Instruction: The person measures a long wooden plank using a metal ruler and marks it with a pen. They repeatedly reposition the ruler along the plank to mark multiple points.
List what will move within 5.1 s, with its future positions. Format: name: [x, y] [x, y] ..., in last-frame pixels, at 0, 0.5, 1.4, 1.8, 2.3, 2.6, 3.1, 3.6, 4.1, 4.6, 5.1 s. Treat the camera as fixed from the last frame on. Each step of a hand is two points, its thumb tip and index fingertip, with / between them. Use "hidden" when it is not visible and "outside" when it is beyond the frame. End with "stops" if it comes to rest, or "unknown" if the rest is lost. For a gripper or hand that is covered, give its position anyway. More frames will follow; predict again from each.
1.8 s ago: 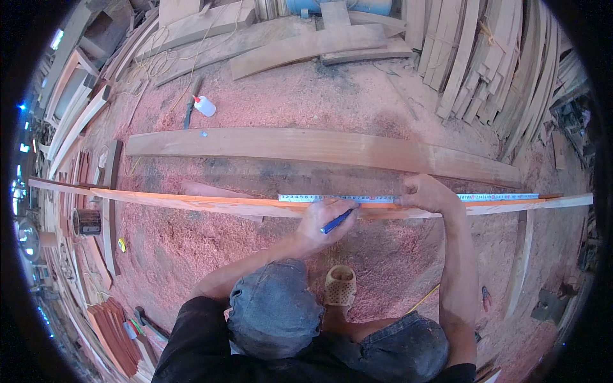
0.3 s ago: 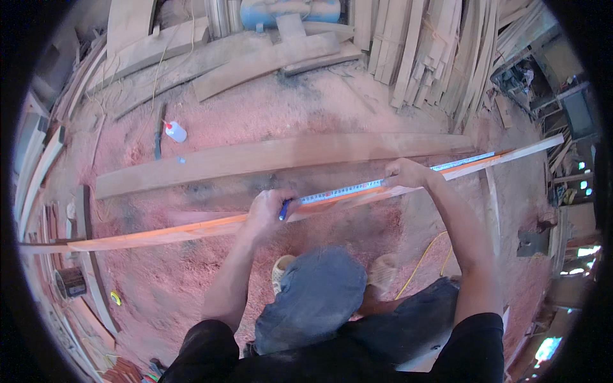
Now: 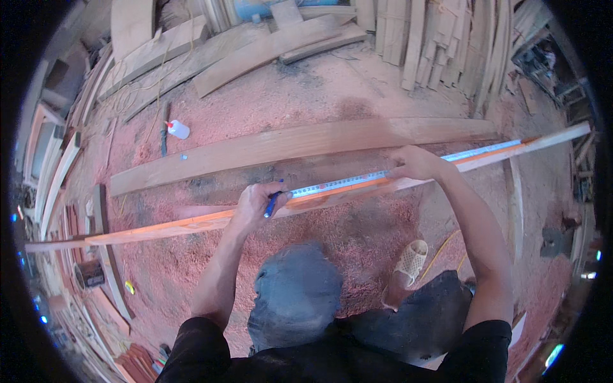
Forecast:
long metal ruler: [377, 175] [391, 171] [397, 171] stops
blue pen: [273, 201] [297, 197] [301, 198] [303, 199] [298, 198] [300, 197] [291, 189] [374, 201] [381, 197] stops
left hand: [290, 195]/[286, 193] [316, 191]/[308, 190] [315, 190]/[312, 187] [314, 188]/[311, 186] [315, 188]/[309, 188] [314, 189]/[309, 189] [307, 177]/[303, 163] [386, 192]/[386, 181] [391, 189]/[392, 179] stops
right hand: [392, 177]/[399, 171] [408, 173]/[414, 169] [409, 171]/[418, 167] [410, 171]/[419, 168] [408, 172]/[419, 168] [410, 172]/[419, 168] [408, 173]/[416, 168] [405, 173]/[411, 171] stops

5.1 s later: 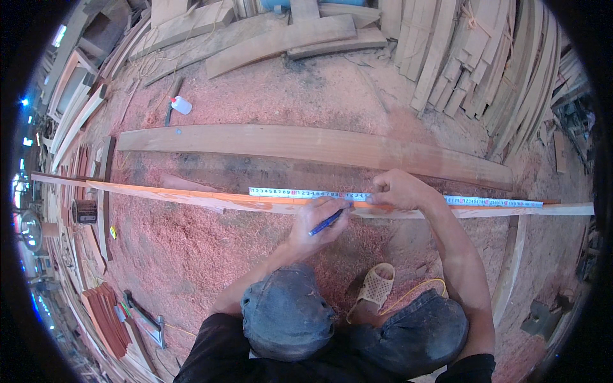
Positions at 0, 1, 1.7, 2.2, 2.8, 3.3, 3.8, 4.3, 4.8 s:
long metal ruler: [364, 197] [362, 196] [376, 195] [384, 197] [382, 197] [381, 201] [375, 199] stops
blue pen: [328, 221] [272, 195] [264, 197] [250, 195] [258, 196] [248, 197] [288, 199] [279, 193] [276, 192]
left hand: [345, 215]/[346, 204] [288, 176]/[288, 168] [287, 196]/[281, 192] [272, 196]/[269, 193] [279, 199]/[279, 192] [271, 203]/[270, 195] [308, 201]/[307, 194] [298, 197]/[299, 191] [291, 199]/[297, 188]
right hand: [369, 203]/[382, 201] [367, 202]/[381, 200] [384, 197]/[394, 195] [407, 200]/[407, 192] [416, 200]/[425, 198] [398, 203]/[404, 198] [385, 202]/[394, 200] [404, 203]/[410, 200] [399, 203]/[408, 199]

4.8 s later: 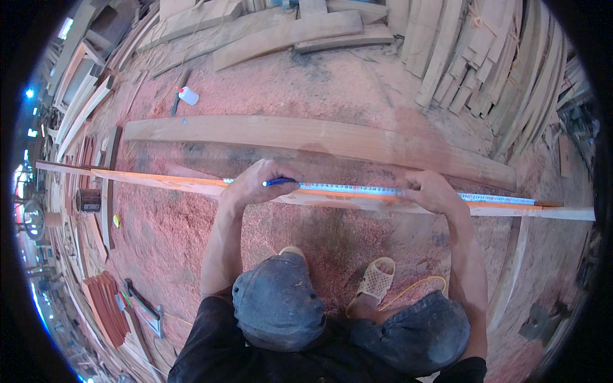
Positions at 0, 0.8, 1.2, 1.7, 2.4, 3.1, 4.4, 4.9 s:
long metal ruler: [375, 191] [374, 190] [377, 190] [374, 189] [383, 190] [385, 191] [382, 190] [392, 191]
blue pen: [279, 181] [283, 180] [281, 180] [190, 160] [348, 205] [360, 208] [337, 199] [302, 194]
left hand: [294, 188]/[300, 177] [297, 189]/[302, 180] [295, 189]/[301, 179] [195, 144]/[207, 133] [370, 204]/[372, 197] [378, 204]/[380, 196] [363, 188]/[362, 182] [320, 186]/[316, 183]

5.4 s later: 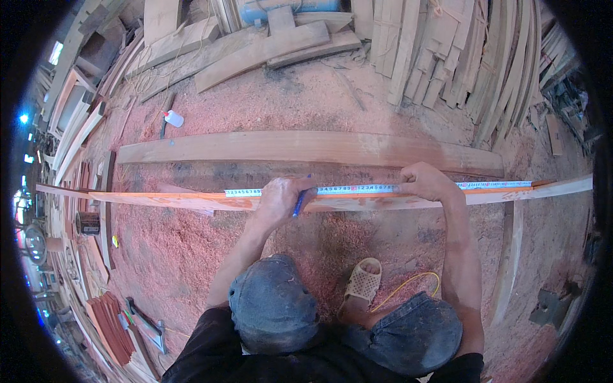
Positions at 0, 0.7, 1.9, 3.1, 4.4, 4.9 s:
long metal ruler: [376, 189] [379, 189] [377, 189] [384, 192] [399, 193] [397, 193]
blue pen: [301, 199] [301, 200] [305, 200] [300, 195] [359, 222] [385, 213]
left hand: [311, 192]/[307, 191] [314, 193]/[311, 189] [317, 192]/[313, 187] [323, 185]/[324, 184] [374, 212]/[380, 198] [398, 208]/[404, 196]
right hand: [399, 192]/[409, 188] [412, 193]/[419, 190] [413, 192]/[420, 190] [408, 195]/[413, 192] [412, 197]/[412, 194] [413, 196]/[414, 194]

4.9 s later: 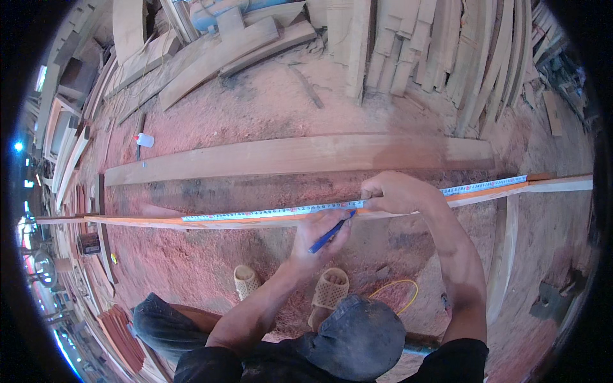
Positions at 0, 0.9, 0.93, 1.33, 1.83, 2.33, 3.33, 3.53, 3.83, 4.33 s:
long metal ruler: [351, 205] [352, 208] [352, 208] [351, 205] [347, 203] [338, 203] stops
blue pen: [329, 234] [330, 236] [330, 236] [331, 233] [259, 186] [259, 219] [218, 216] [214, 213] stops
left hand: [346, 226]/[351, 213] [348, 228]/[350, 217] [348, 227]/[351, 217] [348, 224]/[351, 213] [278, 180]/[278, 175] [267, 215]/[261, 213] [233, 215]/[233, 210] stops
right hand: [370, 208]/[372, 204] [370, 212]/[372, 208] [370, 212]/[372, 208] [370, 209]/[373, 205] [372, 206]/[376, 202] [391, 200]/[394, 195] [408, 197]/[412, 194] [404, 197]/[408, 194] stops

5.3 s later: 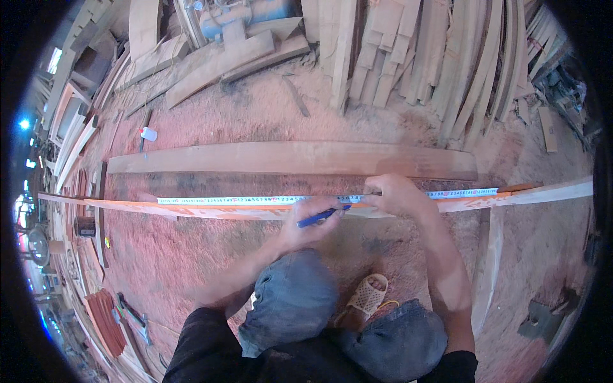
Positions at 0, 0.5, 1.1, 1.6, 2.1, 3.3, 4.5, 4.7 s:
long metal ruler: [340, 199] [332, 200] [330, 200] [323, 201] [321, 201] [339, 199] [329, 199] [330, 199]
blue pen: [321, 215] [326, 221] [328, 220] [331, 219] [333, 220] [267, 205] [258, 205] [258, 205]
left hand: [338, 215]/[341, 206] [345, 215]/[347, 208] [345, 216]/[346, 208] [347, 215]/[348, 208] [347, 216]/[348, 207] [285, 202]/[280, 199] [277, 201]/[272, 199] [276, 203]/[272, 198]
right hand: [366, 202]/[372, 198] [365, 203]/[369, 198] [364, 203]/[371, 199] [368, 202]/[373, 198] [369, 203]/[375, 199] [414, 199]/[418, 194] [419, 200]/[423, 196] [418, 200]/[422, 195]

